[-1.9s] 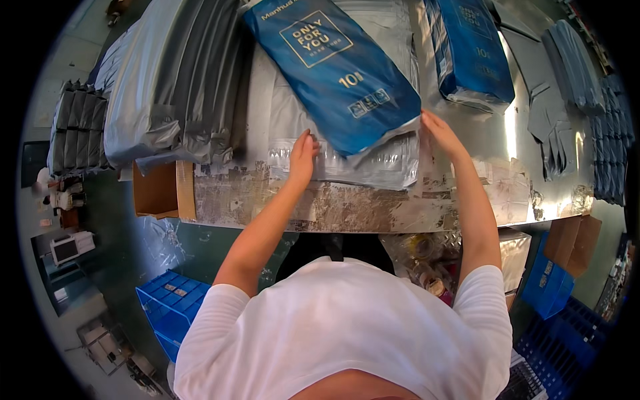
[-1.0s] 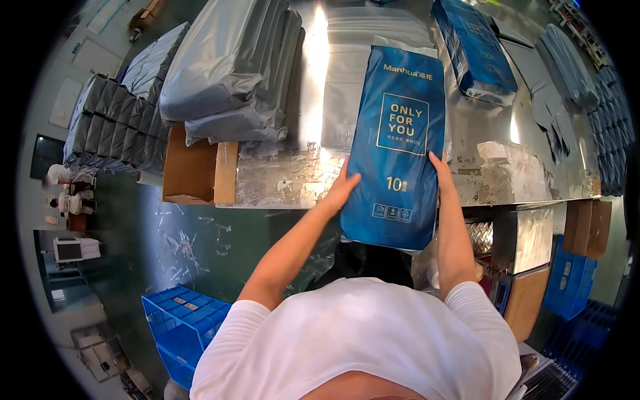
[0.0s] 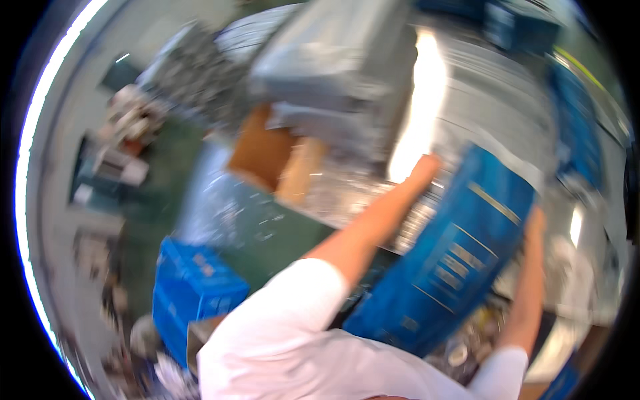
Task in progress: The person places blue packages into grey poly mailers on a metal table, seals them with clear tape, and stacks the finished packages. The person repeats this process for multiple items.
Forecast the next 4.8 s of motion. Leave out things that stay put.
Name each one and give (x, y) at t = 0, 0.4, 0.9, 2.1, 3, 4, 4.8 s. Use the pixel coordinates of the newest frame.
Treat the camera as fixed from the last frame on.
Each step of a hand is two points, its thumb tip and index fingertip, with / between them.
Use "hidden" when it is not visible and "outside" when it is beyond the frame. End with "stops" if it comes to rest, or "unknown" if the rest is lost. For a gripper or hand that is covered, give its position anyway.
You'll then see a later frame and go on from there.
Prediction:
blue tissue package: (450, 255) (456, 263) (454, 263) (426, 292) hidden hidden hidden
grey poly mailer: (485, 120) (485, 119) (502, 135) (477, 197) (515, 127) (502, 156) (506, 120)
left hand: (438, 170)/(439, 169) (458, 158)/(457, 159) (442, 181)/(440, 172) (392, 283)/(399, 277) (431, 212)/(421, 218) (401, 211)/(408, 206) (450, 139)/(447, 152)
right hand: (532, 207)/(529, 208) (537, 194)/(538, 192) (517, 215)/(518, 215) (465, 301)/(460, 302) (476, 199)/(482, 184) (480, 343)/(484, 335) (534, 197)/(529, 210)

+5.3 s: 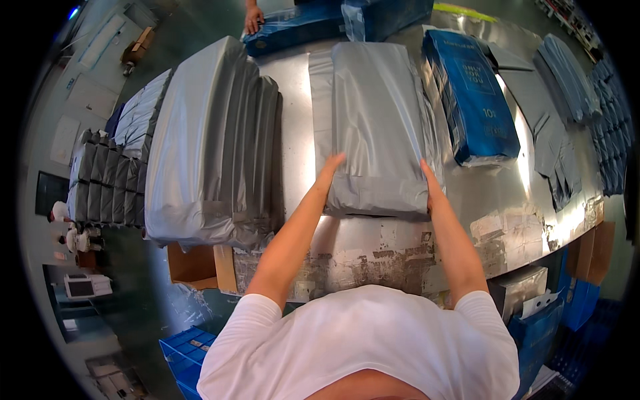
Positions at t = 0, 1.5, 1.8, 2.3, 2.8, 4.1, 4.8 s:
blue tissue package: (535, 335) (535, 335) (535, 335) (524, 344) (469, 242) (371, 150) (376, 236)
grey poly mailer: (378, 130) (171, 133) stops
filled grey poly mailer: (255, 195) (257, 194) (245, 163) (233, 161) stops
left hand: (345, 160)/(346, 153) (228, 221)/(246, 208) (236, 176)/(251, 176) (375, 207)/(378, 195) unknown
right hand: (422, 162)/(410, 166) (366, 221)/(370, 194) (397, 217)/(406, 196) (520, 315)/(524, 314) (424, 165)/(432, 161) (438, 181)/(443, 155) (438, 272)/(427, 265)

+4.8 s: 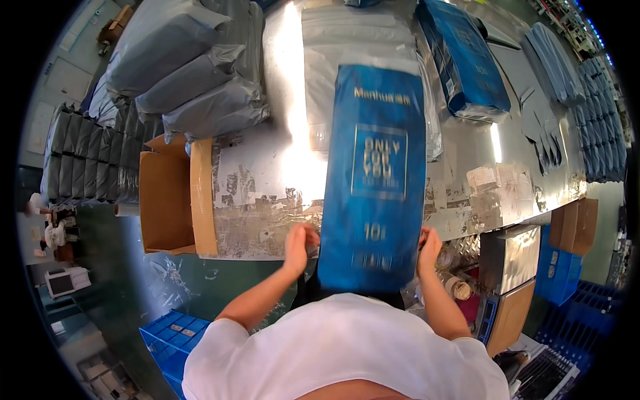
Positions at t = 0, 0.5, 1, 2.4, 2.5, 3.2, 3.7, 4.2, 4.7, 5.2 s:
blue tissue package: (375, 178) (376, 193) (376, 196) (375, 205) (370, 216) hidden hidden hidden hidden hidden
grey poly mailer: (360, 55) (360, 55) (362, 70) (368, 82) (368, 98) (375, 127) (372, 146) (369, 165) (378, 164) (378, 145)
left hand: (302, 221)/(312, 218) (319, 136)/(323, 133) (322, 103)/(323, 102) (326, 151)/(320, 152) (325, 180)/(318, 180) (325, 241)/(315, 242) (321, 239)/(318, 244) (315, 246)/(320, 248) (303, 248)/(307, 246) (315, 215)/(322, 214)
right hand: (439, 219)/(426, 214) (422, 139)/(421, 137) (419, 113)/(420, 110) (418, 152)/(421, 152) (415, 181)/(416, 176) (416, 274)/(424, 272) (375, 218)/(377, 211) (362, 245)/(361, 243) (408, 295)/(410, 290) (430, 227)/(427, 225)

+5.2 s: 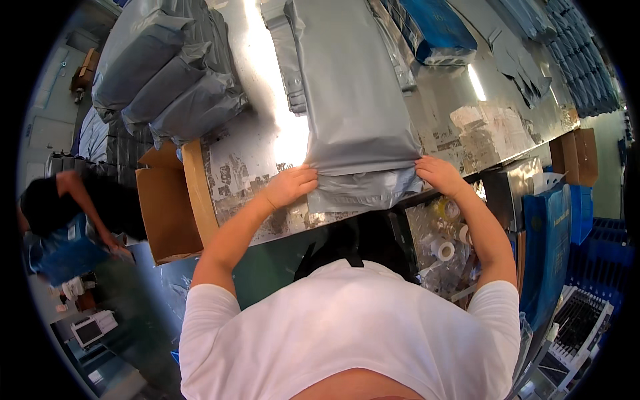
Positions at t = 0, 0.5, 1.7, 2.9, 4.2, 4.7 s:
blue tissue package: (545, 255) (545, 255) hidden (515, 174) (310, 24) (311, 56)
grey poly mailer: (352, 100) (346, 75) (100, 29) (101, 58) stops
left hand: (309, 183)/(315, 180) (305, 138)/(306, 151) (62, 63)/(69, 54) (340, 103)/(337, 84) (304, 82)/(307, 82) (305, 126)/(309, 132)
right hand: (425, 172)/(422, 170) (408, 124)/(411, 138) outside (465, 158)/(469, 156) (357, 54)/(360, 56) (375, 103)/(380, 107)

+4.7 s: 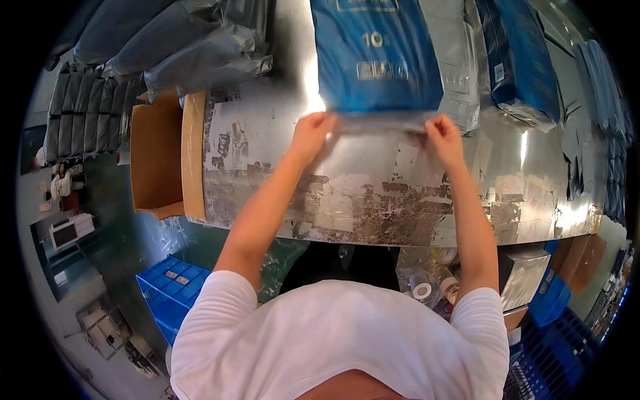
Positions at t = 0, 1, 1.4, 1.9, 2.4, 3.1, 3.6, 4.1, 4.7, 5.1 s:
blue tissue package: (375, 45) (388, 165) (393, 155) (377, 209) hidden hidden hidden hidden hidden hidden
grey poly mailer: (450, 70) (399, 9) (398, 11) (397, 84) (402, 76) (398, 95) (410, 85) (401, 49) (402, 43) (368, 102)
left hand: (332, 122)/(335, 129) (343, 46)/(341, 46) (342, 53)/(344, 53) (320, 182)/(316, 179) (327, 184)/(320, 185) (321, 200)/(324, 202) (319, 177)/(333, 175) (321, 111)/(320, 127) (351, 78)/(347, 78) (287, 149)/(280, 127)
right hand: (427, 129)/(430, 135) (448, 68)/(453, 69) (459, 79)/(458, 76) (430, 204)/(432, 199) (440, 211)/(445, 212) (405, 241)/(406, 240) (457, 206)/(448, 200) (453, 140)/(451, 152) (457, 106)/(436, 110) (409, 194)/(416, 164)

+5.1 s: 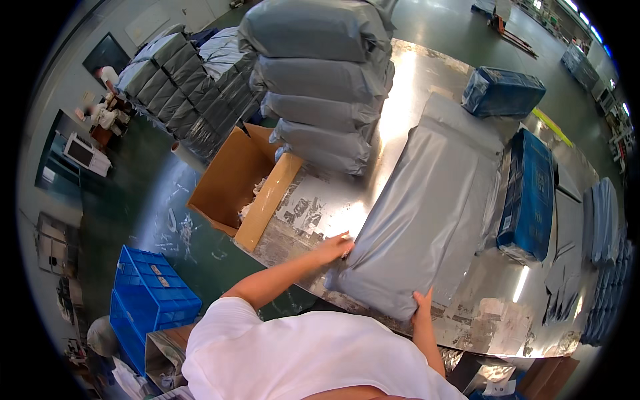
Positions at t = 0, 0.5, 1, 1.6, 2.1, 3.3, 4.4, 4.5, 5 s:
blue tissue package: outside outside outside outside outside outside (501, 379) (522, 321) (462, 209)
grey poly mailer: (318, 78) (322, 82) (347, 36) (359, 16) (359, 16) (359, 16) (359, 16) (359, 16) hidden
grey poly mailer: (312, 30) (324, 25) (348, 9) (413, 10) (413, 10) (413, 10) (413, 10) (413, 10) hidden
grey poly mailer: (415, 225) (428, 217) (416, 218) (421, 226) (409, 207) (424, 79) stops
filled grey poly mailer: (320, 110) (325, 119) (344, 63) (357, 39) stops
filled grey poly mailer: (322, 146) (327, 151) (342, 92) (350, 65) stops
left hand: (349, 235)/(348, 217) (330, 142)/(316, 159) (346, 85)/(332, 107) (362, 94)/(357, 95) (352, 260)/(356, 236) (426, 180)/(435, 162) (444, 234)/(449, 220) (455, 238)/(461, 237) (404, 230)/(402, 230)
right hand: (418, 293)/(428, 276) (418, 297)/(427, 282) (410, 307)/(418, 297) (409, 315)/(415, 306) (410, 287)/(423, 277) (450, 199)/(458, 188) (493, 349)/(494, 354) (501, 299)/(498, 307) (500, 243)/(507, 235)

